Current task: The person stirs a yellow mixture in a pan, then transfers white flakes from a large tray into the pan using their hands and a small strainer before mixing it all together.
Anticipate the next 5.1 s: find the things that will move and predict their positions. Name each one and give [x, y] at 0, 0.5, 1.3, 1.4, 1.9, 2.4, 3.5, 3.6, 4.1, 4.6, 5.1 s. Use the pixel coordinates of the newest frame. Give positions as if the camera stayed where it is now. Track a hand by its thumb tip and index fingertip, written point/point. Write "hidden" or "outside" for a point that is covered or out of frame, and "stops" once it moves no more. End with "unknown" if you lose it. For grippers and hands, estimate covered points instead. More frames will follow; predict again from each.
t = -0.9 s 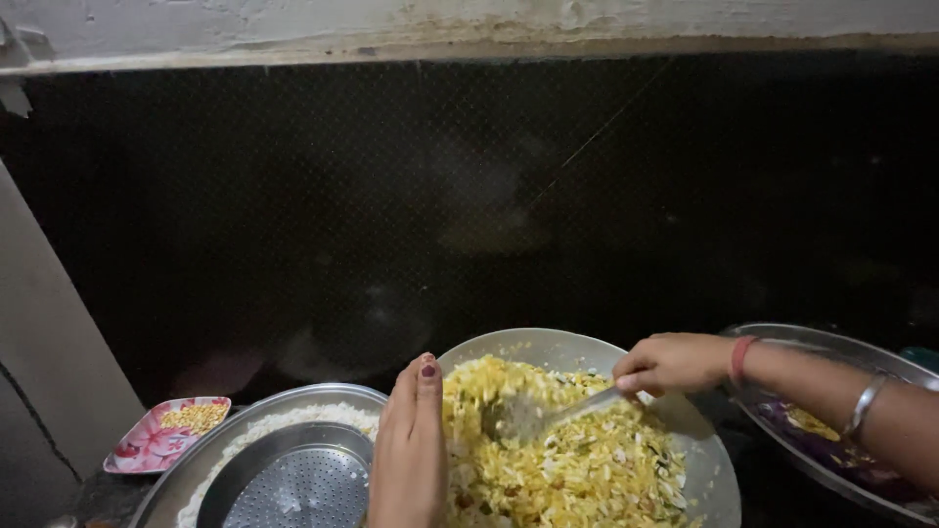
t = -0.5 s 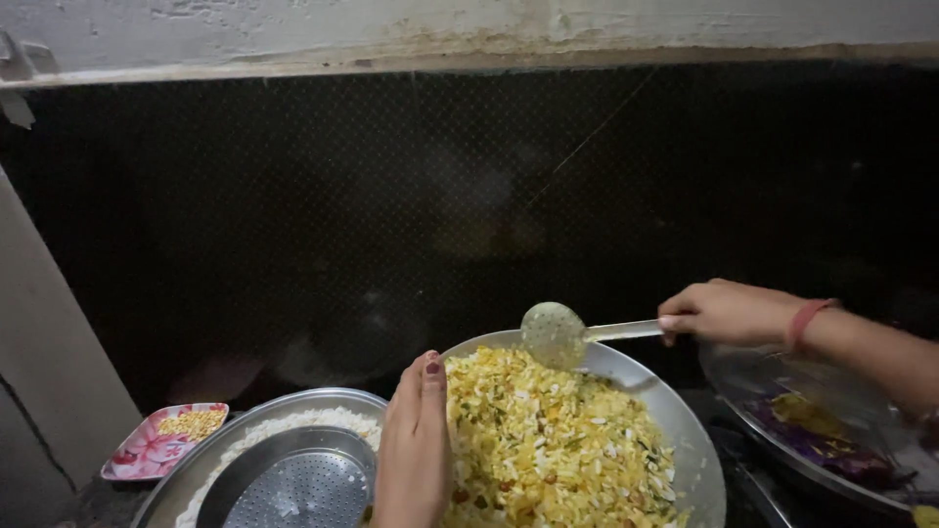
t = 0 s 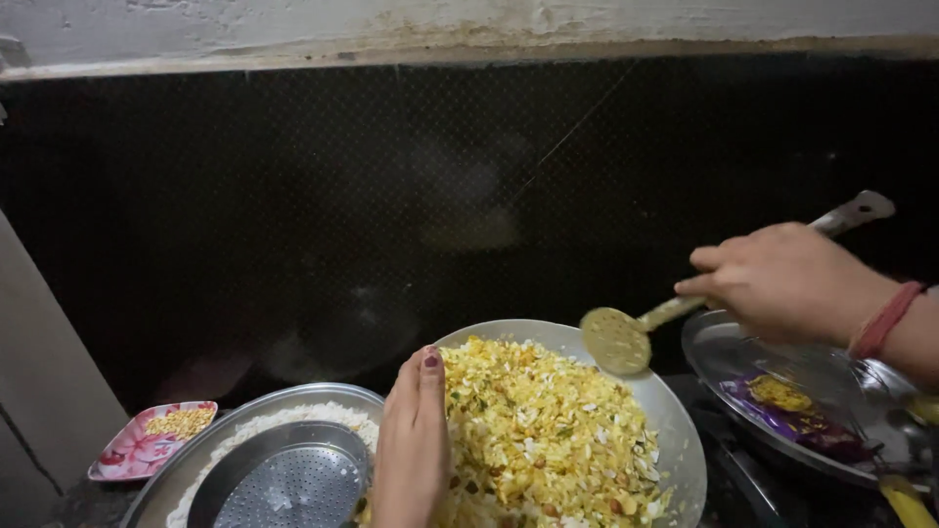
long metal slotted spoon: [704, 293] [608, 398] [724, 333] [738, 349] [606, 442] [652, 369] [513, 297] [493, 298] [574, 268] [574, 275] [433, 308]
left hand: [429, 351]/[424, 358] [431, 354]/[431, 363] [458, 350]/[451, 362] [462, 354]/[456, 363] [450, 354]/[445, 359] [442, 355]/[445, 360] [333, 374]/[364, 385] [339, 371]/[366, 384] [376, 372]/[397, 379] [385, 369]/[395, 380] [357, 374]/[376, 368]
right hand: [727, 302]/[692, 291] [646, 401]/[632, 403] [751, 340]/[713, 322] [769, 350]/[772, 344] [647, 444]/[608, 433] [695, 371]/[687, 388] [522, 292]/[508, 299] [499, 300]/[491, 313] [605, 258]/[565, 294] [616, 258]/[573, 273] [452, 292]/[433, 325]

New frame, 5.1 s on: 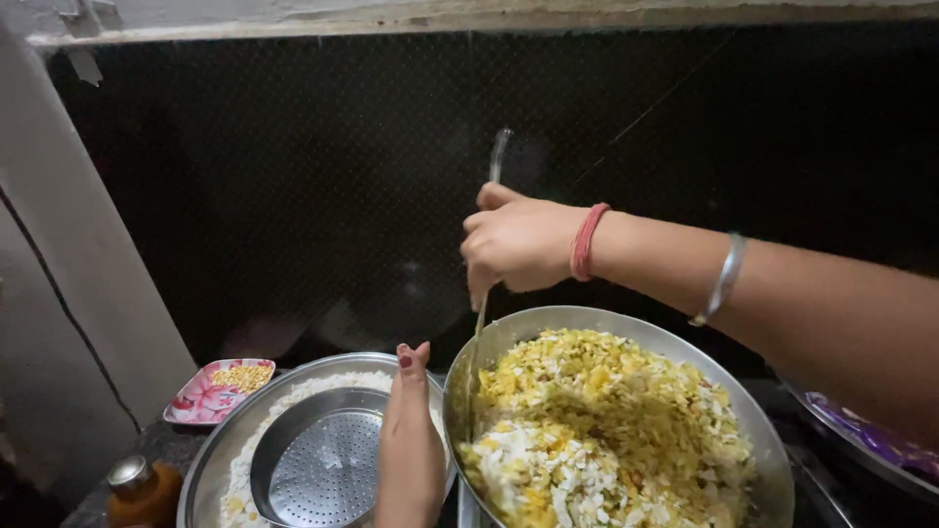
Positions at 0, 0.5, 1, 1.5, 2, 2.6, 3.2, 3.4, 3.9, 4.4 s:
long metal slotted spoon: [483, 293] [524, 321] [662, 273] [572, 289] [541, 361] [661, 251] [698, 263] [723, 279] [648, 388] [655, 366]
left hand: [404, 355]/[419, 351] [404, 350]/[426, 349] [424, 338]/[438, 343] [423, 333]/[439, 343] [394, 342]/[414, 343] [406, 349]/[425, 343] [424, 338]/[435, 343] [431, 331]/[441, 337] [426, 331]/[440, 337] [421, 328]/[435, 335]
right hand: [505, 278]/[482, 311] [551, 382]/[547, 380] [684, 289]/[631, 318] [588, 298]/[545, 334] [571, 414]/[564, 406] [673, 293]/[619, 312] [723, 267]/[664, 265] [734, 287]/[688, 274] [681, 410]/[666, 401] [687, 362]/[709, 390]

